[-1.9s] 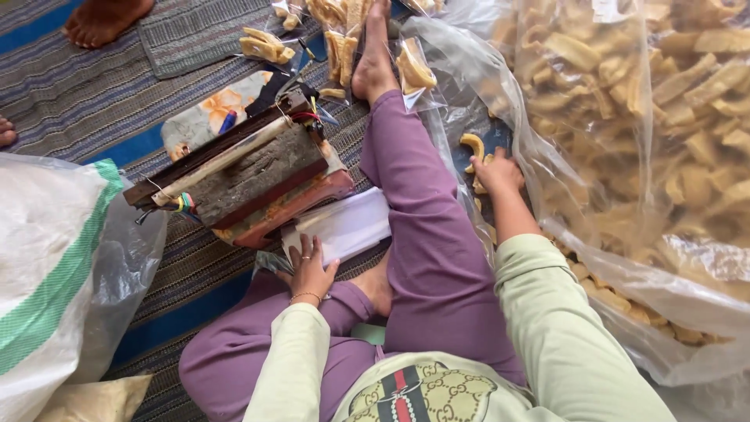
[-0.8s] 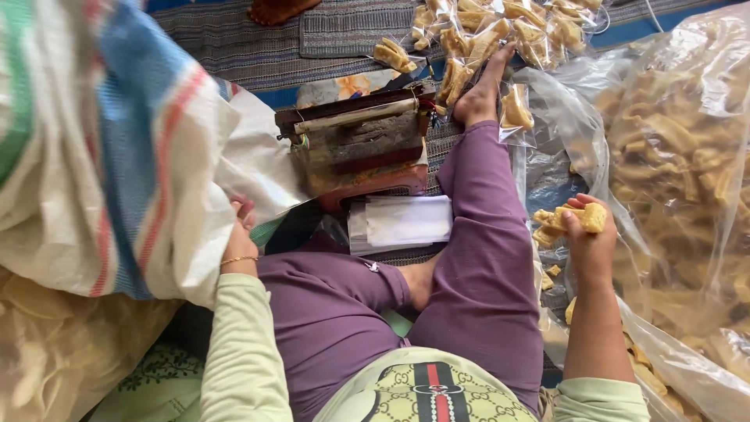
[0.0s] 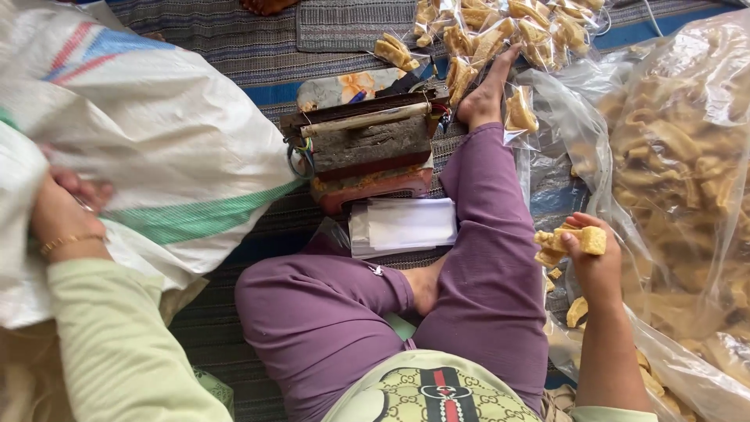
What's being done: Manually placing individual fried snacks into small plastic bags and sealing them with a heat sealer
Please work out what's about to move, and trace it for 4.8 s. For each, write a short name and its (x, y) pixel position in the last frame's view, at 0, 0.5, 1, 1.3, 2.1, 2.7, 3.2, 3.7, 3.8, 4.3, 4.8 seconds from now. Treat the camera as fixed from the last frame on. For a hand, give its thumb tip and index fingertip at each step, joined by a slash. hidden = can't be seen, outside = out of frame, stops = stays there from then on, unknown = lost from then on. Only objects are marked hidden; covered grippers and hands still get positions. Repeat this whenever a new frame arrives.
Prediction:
bunch of yellow fried snacks: (567, 243) (514, 235) (503, 250) (520, 255) (477, 272) (512, 226) (476, 249) (468, 269) (464, 274) (446, 291) (448, 262)
small clear plastic bag: hidden hidden hidden hidden (409, 268) (407, 237) (421, 271) (415, 283) (417, 282) (418, 280) (437, 279)
white woven sack with colored stripes: (141, 164) (137, 193) (159, 173) (166, 166) (216, 184) stops
left hand: (41, 161)/(47, 149) (213, 229)/(201, 208) (139, 100)/(91, 80) (131, 104)/(80, 84) (416, 264)/(405, 194) (389, 223)/(384, 203) (407, 250)/(421, 227) (414, 262)/(424, 245) (418, 264)/(426, 242) (420, 271)/(425, 237) (429, 284)/(441, 244)
right hand: (564, 237)/(575, 217) (505, 230)/(512, 205) (494, 244)/(496, 219) (514, 249)/(515, 225) (469, 278)/(443, 230) (508, 219)/(520, 191) (462, 252)/(473, 225) (452, 270)/(463, 245) (443, 272)/(453, 250) (437, 293)/(427, 268) (464, 243)/(457, 213)

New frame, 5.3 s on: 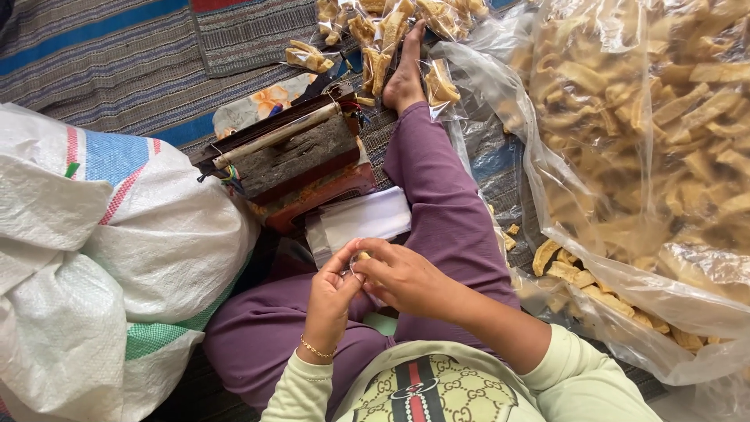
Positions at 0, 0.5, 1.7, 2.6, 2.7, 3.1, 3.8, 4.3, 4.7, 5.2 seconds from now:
bunch of yellow fried snacks: (363, 260) (382, 289) (393, 314) (414, 235) (417, 237) (413, 252) (414, 284) (407, 303) (410, 306) (406, 283)
small clear plastic bag: (363, 272) (386, 289) (396, 314) (416, 235) (419, 237) (413, 246) (417, 275) (410, 292) (413, 298) (407, 272)
small fried snack piece: hidden hidden hidden hidden hidden hidden hidden (530, 190) (530, 190) (511, 189)
left hand: (362, 279)/(358, 241) (394, 322)/(392, 284) (400, 320)/(400, 293) (420, 240)/(392, 181) (418, 241)/(399, 187) (414, 255)/(414, 201) (422, 296)/(422, 244) (408, 294)/(413, 260) (414, 287)/(423, 284) (416, 287)/(411, 244)
right hand: (373, 291)/(359, 270) (394, 258)/(392, 250) (391, 287)/(388, 281) (409, 173)/(422, 175) (407, 180)/(425, 178) (418, 197)/(426, 191) (425, 263)/(419, 222) (517, 212)/(509, 203) (505, 216)/(502, 207) (487, 204)/(489, 198)

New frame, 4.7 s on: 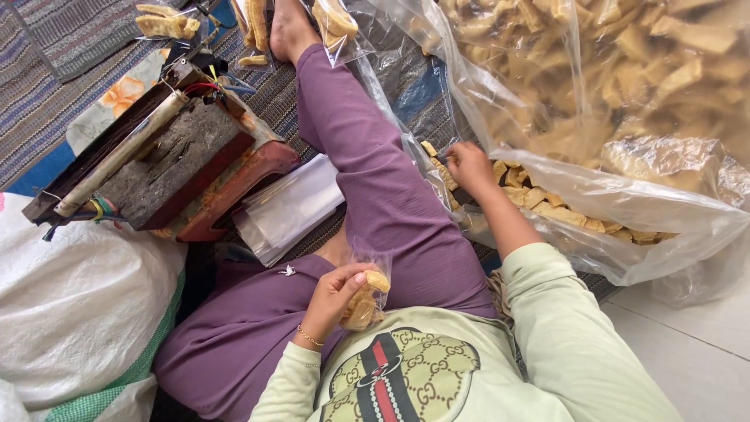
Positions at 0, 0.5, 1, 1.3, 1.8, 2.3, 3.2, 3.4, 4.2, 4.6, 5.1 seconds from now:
bunch of yellow fried snacks: (366, 298) (353, 278) (332, 244) (335, 258) (321, 266) (304, 265) (236, 236) (207, 203) (215, 191) (204, 252) (203, 309)
small clear plastic bag: (367, 288) (351, 266) (336, 239) (333, 256) (320, 263) (306, 268) (233, 237) (202, 201) (209, 186) (203, 250) (199, 303)
small fried snack piece: (430, 149) (424, 158) (240, 311) outside hidden hidden hidden hidden hidden hidden hidden
left hand: (365, 278)/(375, 270) (364, 280)/(349, 234) (351, 265)/(315, 212) (351, 279)/(322, 221) (315, 274)/(306, 238) (281, 278)/(278, 271) (188, 245)/(189, 243) (147, 195)/(152, 198) (141, 177)/(143, 179) (176, 236)/(174, 235) (161, 303)/(130, 268)
right hand: (451, 164)/(446, 156) (430, 156)/(431, 149) (366, 214)/(336, 204) (388, 206)/(371, 191) (334, 236)/(338, 232) (335, 259)/(334, 255) (244, 212)/(238, 212) (200, 146)/(197, 143) (199, 127)/(202, 125) (184, 226)/(184, 227) (235, 304)/(216, 265)

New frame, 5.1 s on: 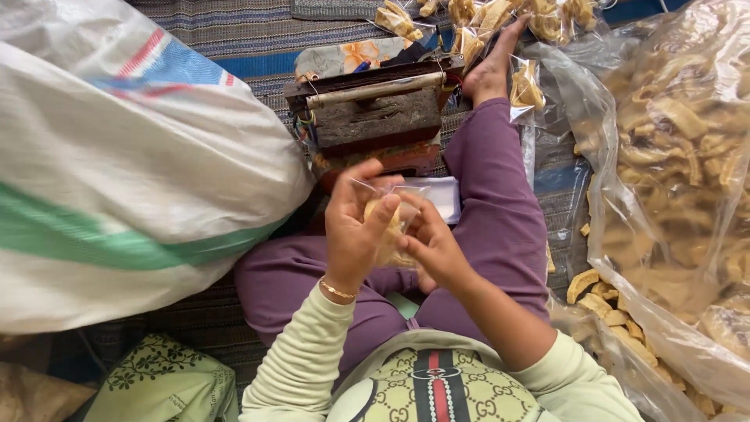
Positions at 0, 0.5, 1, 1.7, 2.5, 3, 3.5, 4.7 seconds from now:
bunch of yellow fried snacks: (386, 229) (433, 219) hidden hidden hidden hidden hidden hidden
small clear plastic bag: (386, 223) (429, 207) hidden hidden hidden hidden hidden hidden
small clear plastic bag: hidden hidden hidden (408, 219) (383, 229) (472, 311) (484, 342) (394, 273)
pair of yellow fried snacks: hidden hidden hidden hidden (581, 282) (560, 281) (560, 294) (563, 290)
left hand: (396, 204)/(375, 167) (359, 223)/(345, 185) (330, 225)/(320, 214) (398, 240)/(396, 215) (361, 236)/(341, 210) (477, 298)/(481, 273) (455, 321)/(438, 272) (388, 244)/(393, 236)
right hand: (396, 241)/(392, 204) (450, 193)/(434, 179) (649, 138)/(645, 115) (589, 271)/(605, 266) (569, 289)/(598, 276) (562, 290)/(568, 272) (567, 331)/(573, 282) (558, 316)/(576, 276)

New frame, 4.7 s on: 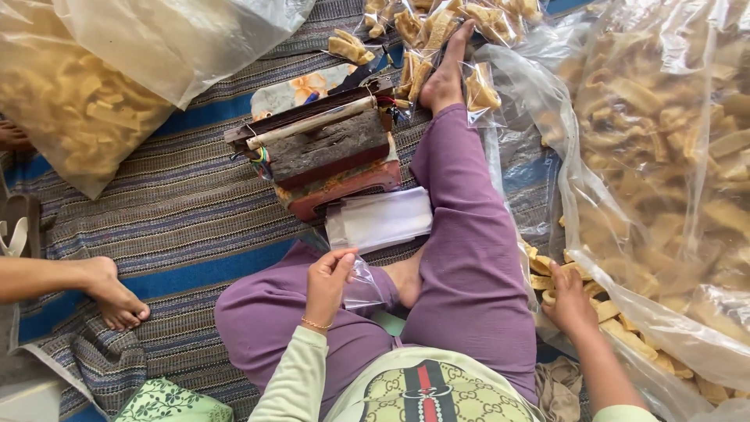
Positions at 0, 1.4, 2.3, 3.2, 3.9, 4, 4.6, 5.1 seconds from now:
small clear plastic bag: (361, 285) (411, 265) (419, 240) (404, 244) (409, 243) (410, 240) (418, 240) (386, 243)
pair of yellow fried snacks: (544, 277) (449, 257) (459, 231) (410, 241) (412, 238) (415, 237) (415, 235) (387, 228)
few curved yellow fried snacks: hidden hidden hidden (531, 252) (530, 258) (527, 260) (499, 230) (401, 244)
left hand: (351, 257)/(355, 248) (407, 261)/(420, 235) (408, 232)/(416, 220) (392, 250)/(404, 213) (394, 240)/(397, 204) (399, 244)/(402, 206) (415, 257)/(422, 220) (387, 251)/(390, 215)
right hand: (543, 304)/(555, 261) (452, 290)/(449, 252) (486, 251)/(467, 212) (534, 254)/(539, 233) (536, 269)/(544, 252) (532, 277)/(535, 255) (485, 254)/(500, 230) (409, 259)/(393, 232)

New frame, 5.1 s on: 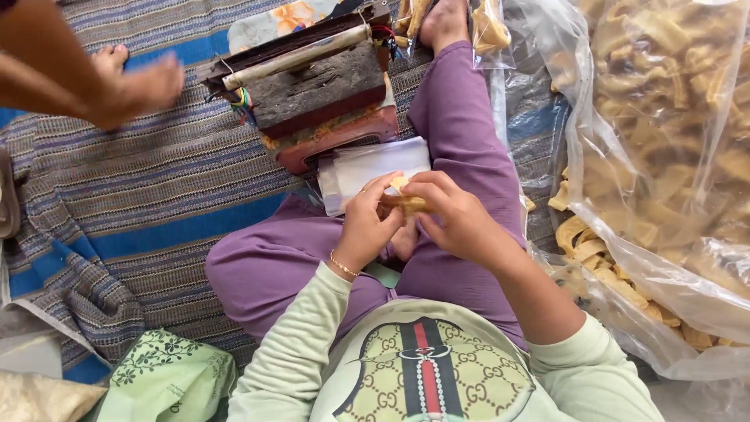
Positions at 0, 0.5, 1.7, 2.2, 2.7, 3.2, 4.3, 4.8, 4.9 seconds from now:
small clear plastic bag: (396, 202) (412, 259) (420, 244) (415, 255) (412, 241) (416, 265) (404, 239) stops
pair of yellow fried snacks: (397, 185) (409, 265) (415, 247) (407, 263) (405, 252) (406, 280) (403, 257) (396, 253) (403, 239)
few curved yellow fried snacks: (412, 202) (413, 202) (448, 191) (436, 196) (433, 205) (428, 236) (404, 236) (396, 242) (405, 234)
left hand: (396, 210)/(400, 171) (410, 219)/(404, 184) (413, 263)/(414, 237) (401, 246)/(406, 260) (411, 267)/(411, 215) (421, 272)/(427, 236) (409, 241)/(405, 206) (381, 230)/(381, 218) (383, 242)/(381, 236)
right hand: (421, 218)/(405, 189) (420, 219)/(413, 201) (462, 187)/(463, 177) (447, 214)/(440, 214) (465, 192)/(467, 186) (440, 222)/(429, 217) (436, 205)/(432, 180) (436, 226)/(433, 219) (433, 245)/(429, 238)

